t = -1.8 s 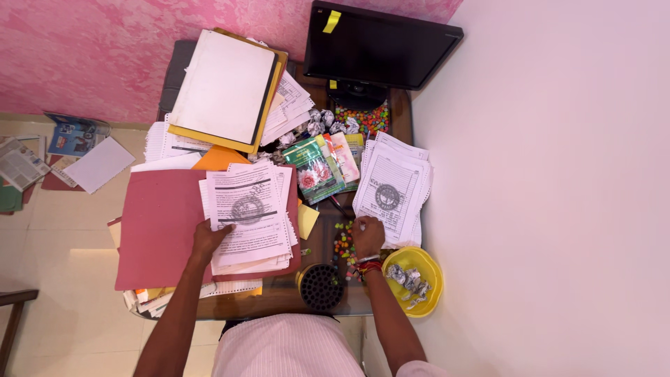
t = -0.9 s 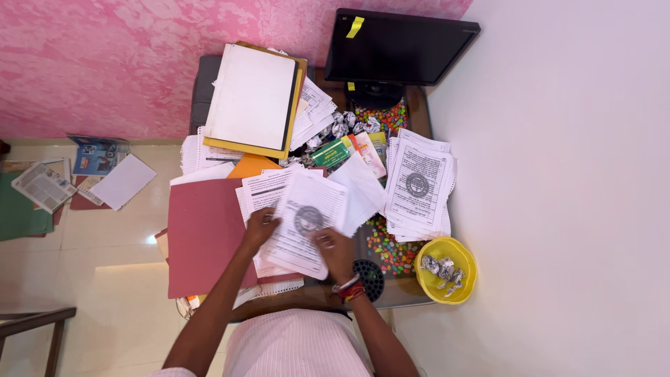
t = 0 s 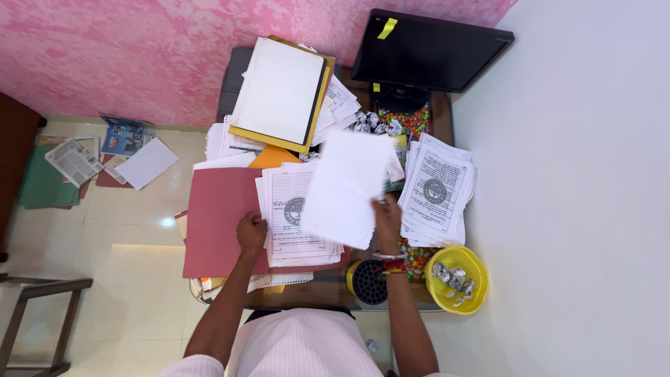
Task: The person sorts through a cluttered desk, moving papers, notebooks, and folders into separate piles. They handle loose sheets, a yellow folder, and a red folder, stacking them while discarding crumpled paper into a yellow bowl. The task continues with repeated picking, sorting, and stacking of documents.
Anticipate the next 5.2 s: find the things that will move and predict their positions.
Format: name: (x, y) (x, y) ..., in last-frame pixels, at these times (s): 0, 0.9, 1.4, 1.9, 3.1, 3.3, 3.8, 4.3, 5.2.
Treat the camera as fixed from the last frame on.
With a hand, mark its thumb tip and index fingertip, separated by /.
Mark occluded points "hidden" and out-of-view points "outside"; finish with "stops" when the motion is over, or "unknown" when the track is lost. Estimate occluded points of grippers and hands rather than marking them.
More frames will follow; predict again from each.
red folder: (225, 218) (225, 218) (225, 218) (225, 218) (225, 218) (225, 218) (266, 219) (262, 218) (296, 208)
blank white sheet: (343, 188) (305, 219) (300, 209) (300, 204) (294, 202) (294, 195) (313, 226) (303, 216) (330, 211)
stack of printed papers: (293, 222) (307, 215) (301, 203) (300, 200) (293, 199) (293, 193) (312, 226) (303, 216) (330, 212)
left hand: (263, 220)/(258, 213) (281, 213)/(278, 193) (281, 203)/(265, 187) (272, 199)/(264, 177) (271, 188)/(264, 172) (268, 175)/(260, 156) (214, 218)/(194, 207) (214, 227)/(191, 217) (291, 214)/(292, 218)
right hand: (373, 202)/(371, 200) (324, 214)/(331, 210) (318, 213)/(318, 206) (322, 214)/(327, 203) (315, 206)/(319, 193) (322, 206)/(328, 191) (332, 215)/(337, 209) (322, 205)/(336, 195) (344, 201)/(353, 202)

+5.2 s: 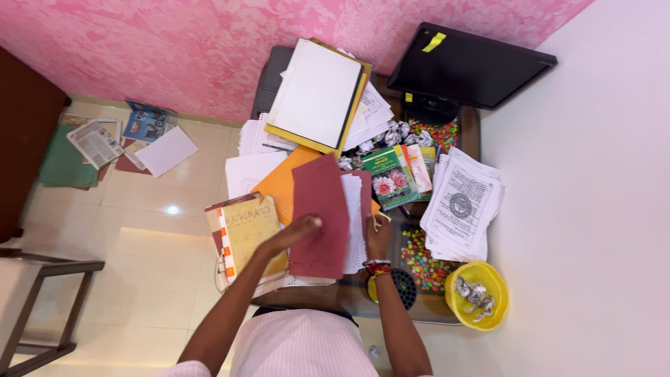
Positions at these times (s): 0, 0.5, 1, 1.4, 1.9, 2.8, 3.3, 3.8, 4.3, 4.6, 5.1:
red folder: (321, 217) (334, 222) (334, 221) (335, 226) (326, 152) (329, 106) stops
stack of notebooks with yellow mathematics cover: (247, 239) (247, 239) (247, 239) (247, 239) (247, 239) (255, 239) (271, 242) (324, 207) (319, 208) (280, 197) (280, 197)
folded newspaper: hidden hidden hidden hidden hidden hidden (203, 242) (203, 242) (234, 249) (277, 224) (334, 205)
left hand: (317, 224)/(316, 226) (306, 225)/(290, 216) (307, 230)/(299, 218) (309, 235)/(301, 223) (285, 169)/(279, 158) (245, 239)/(228, 230) (267, 241)/(262, 225) (265, 224)/(247, 210) (233, 227)/(227, 221) (260, 195)/(253, 189) (243, 249)/(236, 237)
right hand: (369, 214)/(376, 215) (366, 224)/(365, 221) (368, 237)/(366, 224) (371, 238)/(366, 226) (355, 188)/(356, 177) (279, 250)/(284, 235) (303, 247)/(307, 236) (349, 216)/(353, 209) (347, 228)/(360, 220) (312, 244)/(320, 232) (366, 230)/(375, 236)

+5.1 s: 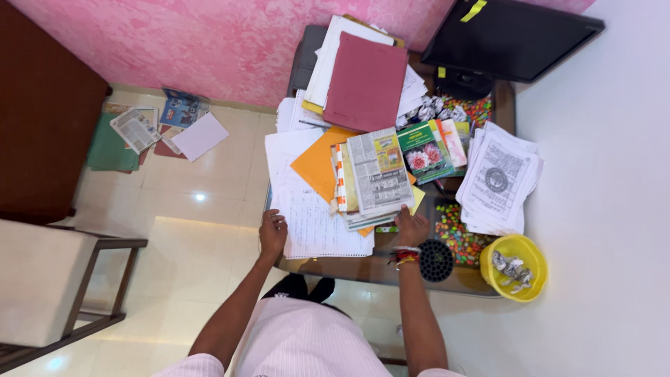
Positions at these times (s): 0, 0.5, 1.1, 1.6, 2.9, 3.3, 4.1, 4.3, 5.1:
folded newspaper: (379, 172) (371, 159) stops
bunch of handwritten loose sheets: (319, 222) (302, 213) (285, 206) (283, 196) (294, 210) (271, 199) (273, 211) (296, 217) (358, 216)
spiral-edged printed sheet with round seal: hidden hidden hidden hidden (299, 118) (265, 106) hidden hidden (280, 217)
sheet reading 'pizza and burger': hidden hidden hidden hidden hidden hidden (334, 130) (372, 138) (388, 175)
left hand: (284, 220)/(277, 209) (289, 180)/(278, 163) (293, 181)/(277, 159) (286, 136)/(271, 116) (287, 197)/(287, 187) (242, 191)/(240, 178) (287, 170)/(294, 149) (315, 168)/(325, 149) (333, 177)/(333, 168)
right hand: (406, 203)/(414, 209) (318, 243)/(330, 228) (312, 227)/(322, 218) (317, 228)/(324, 220) (312, 199)/(325, 183) (321, 187)/(335, 175) (336, 202)/(353, 167) (358, 220)/(373, 189) (383, 238)/(391, 226)

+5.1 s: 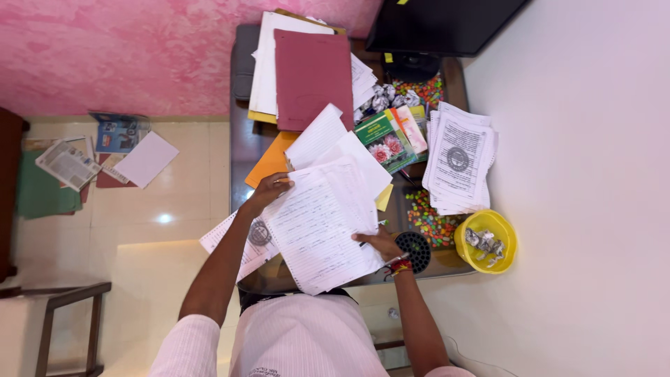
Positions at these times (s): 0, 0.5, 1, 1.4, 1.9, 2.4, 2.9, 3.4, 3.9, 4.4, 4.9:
bunch of handwritten loose sheets: (319, 225) (340, 218) (274, 232) (260, 229) (253, 228) (267, 222) (263, 219) (267, 230) (261, 218) (304, 212) (372, 207)
sheet reading 'pizza and burger': (359, 168) (359, 168) (359, 168) (315, 185) (314, 213) (256, 225) (252, 220) (258, 230) (259, 226) hidden hidden
blank lined notebook sheet: (316, 137) (316, 137) (316, 137) (316, 137) (316, 137) (316, 137) (283, 143) (277, 150) (297, 162) (322, 219) (380, 204)
left hand: (293, 187)/(292, 178) (243, 236)/(222, 223) (233, 211)/(246, 213) (234, 229)/(237, 213) (235, 224)/(238, 205) (247, 211)/(252, 205) (237, 218)/(238, 211) (243, 231)/(244, 224) (243, 224)/(240, 214) (289, 212)/(292, 204) (355, 197)/(356, 187)
right hand: (354, 238)/(360, 224) (363, 237)/(364, 229) (298, 252)/(296, 246) (314, 218)/(314, 225) (332, 229)/(334, 230) (285, 240)/(293, 245) (311, 142)/(309, 138) (292, 156)/(314, 138) (281, 209)/(278, 184) (287, 233)/(296, 230) (410, 228)/(440, 224)

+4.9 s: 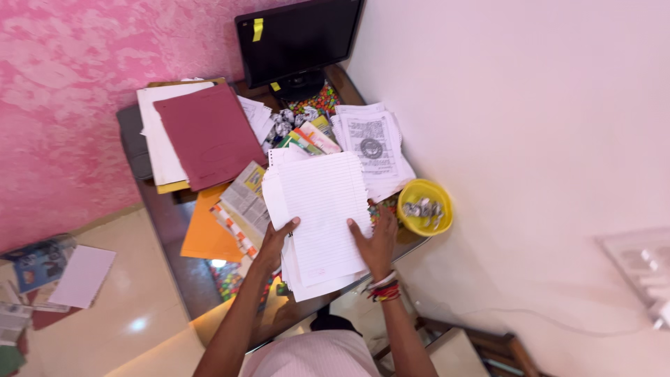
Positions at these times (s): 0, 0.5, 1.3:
bunch of handwritten loose sheets: (317, 222) (383, 151) (370, 152)
blank lined notebook sheet: (325, 216) (388, 154) (371, 154)
left hand: (298, 222)/(297, 212) (366, 148)/(364, 145) (291, 210)/(282, 202)
right hand: (354, 223)/(376, 207) (420, 172)/(413, 169) (356, 187)/(347, 195)

